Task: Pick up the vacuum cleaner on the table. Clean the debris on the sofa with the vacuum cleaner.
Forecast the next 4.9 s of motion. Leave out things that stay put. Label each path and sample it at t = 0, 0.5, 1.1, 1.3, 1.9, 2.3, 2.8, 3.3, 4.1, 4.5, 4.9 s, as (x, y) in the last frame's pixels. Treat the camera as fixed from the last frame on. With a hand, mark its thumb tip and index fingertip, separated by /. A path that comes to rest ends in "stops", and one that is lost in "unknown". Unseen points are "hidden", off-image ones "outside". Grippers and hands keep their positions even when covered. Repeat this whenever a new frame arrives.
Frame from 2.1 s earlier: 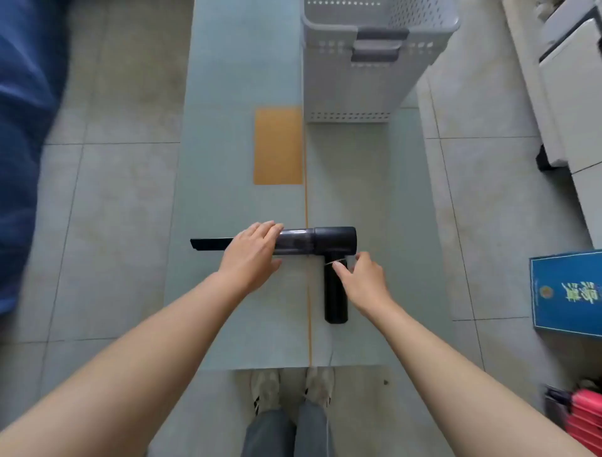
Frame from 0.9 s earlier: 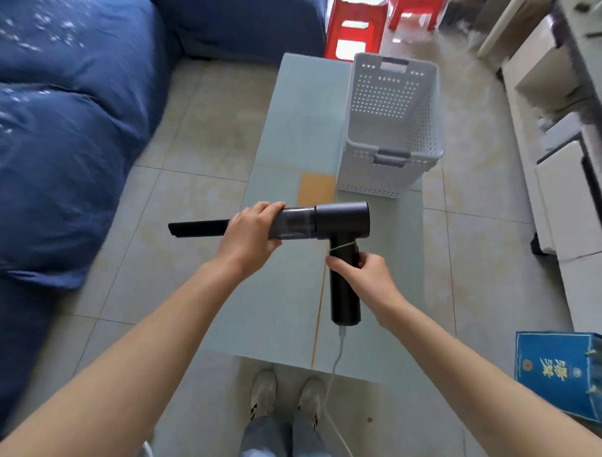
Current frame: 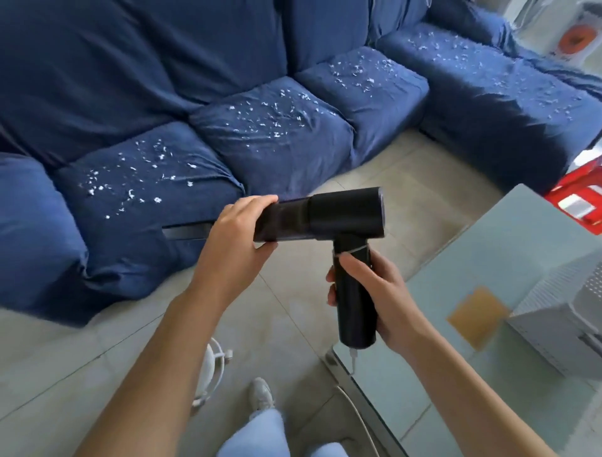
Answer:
black handheld vacuum cleaner: (325, 216) (141, 135) (84, 63) (73, 63) (9, 77) (61, 120) (113, 173) (124, 176) (131, 191) (140, 189) (142, 181)
left hand: (273, 241)/(273, 198) (119, 177)/(104, 141) (74, 101)/(56, 72) (61, 100)/(44, 70) (6, 114)/outside (41, 162)/(38, 151) (112, 224)/(111, 222) (110, 221)/(113, 223) (117, 228)/(115, 224) (117, 226)/(113, 222) (127, 218)/(115, 215)
right hand: (334, 258)/(334, 258) (162, 150)/(155, 166) (102, 68)/(94, 77) (74, 71)/(81, 78) (10, 91)/(18, 96) (63, 129)/(71, 134) (116, 179)/(124, 183) (128, 183)/(135, 187) (136, 199)/(145, 201) (144, 197)/(153, 198) (147, 189)/(155, 191)

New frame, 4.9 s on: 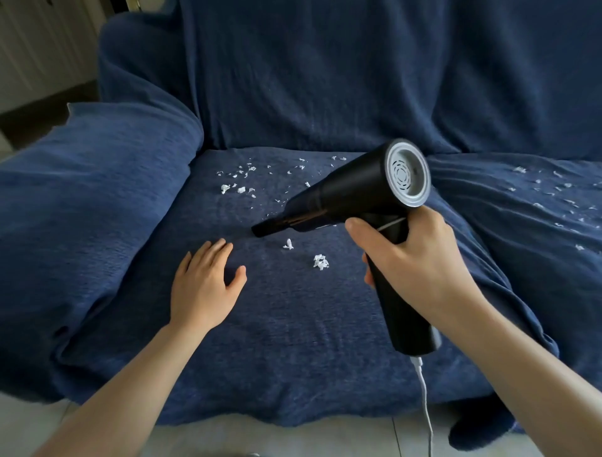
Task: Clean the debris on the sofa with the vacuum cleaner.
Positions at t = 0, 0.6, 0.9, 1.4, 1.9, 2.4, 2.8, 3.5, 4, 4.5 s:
black handheld vacuum cleaner: (355, 188) (348, 175) (373, 177) (387, 171) (390, 156) (401, 167) (404, 167) (456, 185) (526, 197) (465, 188)
left hand: (241, 267)/(228, 245) (253, 249)/(238, 235) (245, 252)/(238, 236) (261, 237)/(252, 230) (261, 239)/(254, 231) (263, 244)/(255, 228) (263, 245)/(254, 230) (271, 255)/(259, 239) (278, 260)/(264, 241) (285, 260)/(270, 243)
right hand: (352, 220)/(368, 240) (343, 200)/(359, 215) (370, 203)/(382, 221) (385, 195)/(397, 213) (388, 179)/(402, 197) (399, 191)/(412, 206) (404, 192)/(418, 208) (456, 211)/(468, 236) (522, 232)/(539, 255) (465, 219)/(482, 236)

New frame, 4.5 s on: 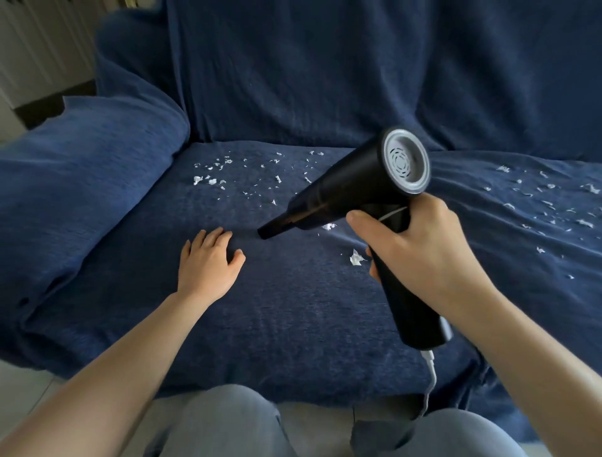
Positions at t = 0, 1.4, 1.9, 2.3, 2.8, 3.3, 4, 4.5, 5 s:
black handheld vacuum cleaner: (354, 183) (256, 118) (238, 119) (238, 106) (242, 102) (263, 106) (264, 99) stops
left hand: (237, 249)/(227, 232) (209, 212)/(204, 201) (211, 213)/(204, 202) (217, 198)/(209, 188) (217, 197)/(210, 189) (217, 198)/(209, 190) (217, 197)/(210, 188) (218, 195)/(213, 186) (218, 193)/(212, 182)
right hand: (352, 212)/(370, 230) (258, 135)/(272, 147) (238, 134)/(251, 144) (238, 119)/(248, 126) (241, 114)/(251, 121) (264, 119)/(275, 127) (261, 111)/(272, 116) (262, 108)/(273, 116) (268, 111)/(279, 118)

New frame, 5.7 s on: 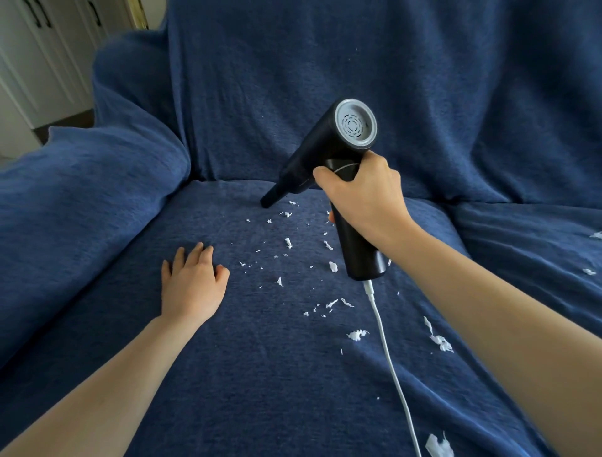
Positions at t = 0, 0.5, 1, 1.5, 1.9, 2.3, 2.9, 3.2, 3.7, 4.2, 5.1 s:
black handheld vacuum cleaner: (325, 149) (311, 157) (284, 167) (345, 151) (370, 154) (355, 170) (326, 196) (363, 188) (362, 215) (417, 211) (457, 237)
left hand: (218, 264)/(208, 245) (242, 284)/(220, 255) (247, 298)/(229, 266) (246, 298)/(227, 267) (246, 298)/(228, 268) (245, 298)/(228, 267) (243, 301)/(228, 273) (243, 302)/(228, 273) (243, 307)/(229, 279) (243, 311)/(228, 282) (249, 315)/(231, 287)
right hand: (319, 166)/(332, 175) (303, 175)/(318, 184) (276, 184)/(295, 191) (337, 167)/(355, 173) (367, 170)/(383, 181) (348, 188)/(366, 198) (318, 215)/(342, 226) (354, 207)/(376, 219) (356, 240)/(380, 255) (411, 235)/(433, 251) (452, 268)/(475, 285)

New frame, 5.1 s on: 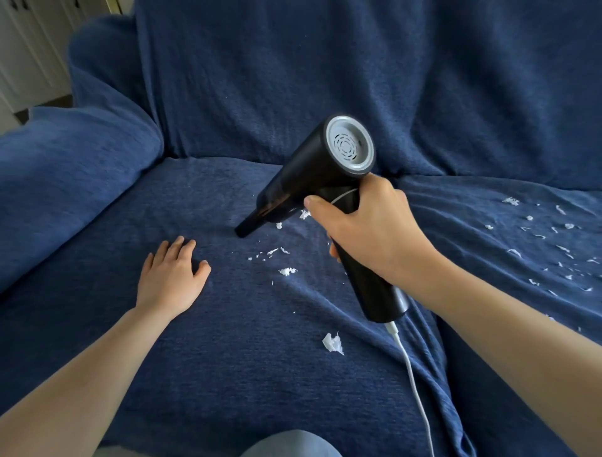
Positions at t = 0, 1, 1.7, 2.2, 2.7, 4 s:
black handheld vacuum cleaner: (312, 172) (339, 197) (361, 193) (401, 193) (339, 165) (326, 132)
left hand: (203, 260)/(190, 240) (229, 267)/(212, 246) (228, 268)/(213, 246) (231, 271)/(216, 248) (249, 254)/(238, 232) (259, 222)/(248, 204)
right hand: (310, 193)/(328, 205) (332, 222)/(352, 236) (356, 221)/(378, 236) (396, 218)/(416, 235) (337, 185)/(354, 192) (324, 149)/(338, 159)

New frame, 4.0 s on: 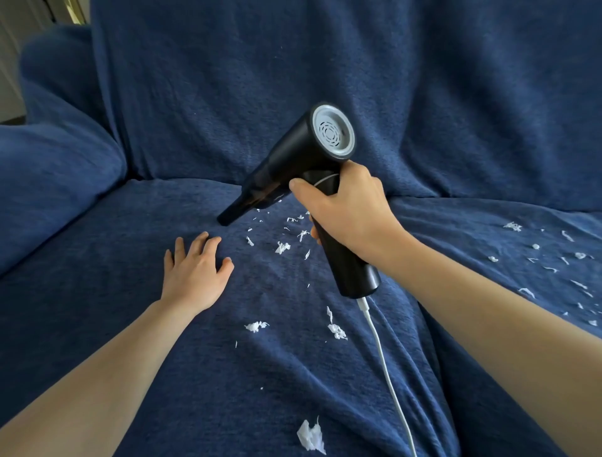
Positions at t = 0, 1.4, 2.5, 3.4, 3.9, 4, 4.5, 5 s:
black handheld vacuum cleaner: (297, 157) (326, 147) (374, 172) (424, 159) (417, 168) (422, 175) (411, 207) (422, 208)
left hand: (227, 258)/(216, 236) (225, 262)/(216, 239) (225, 271)/(216, 248) (226, 276)/(218, 256) (225, 291)/(221, 267) (225, 296)/(221, 273) (222, 335)/(218, 305) (223, 337)/(218, 307)
right hand: (296, 178)/(313, 190) (323, 161)/(338, 173) (371, 195)/(392, 205) (419, 176)/(429, 186) (414, 188)/(428, 198) (420, 197)/(433, 206) (409, 230)/(425, 236) (421, 227)/(435, 232)

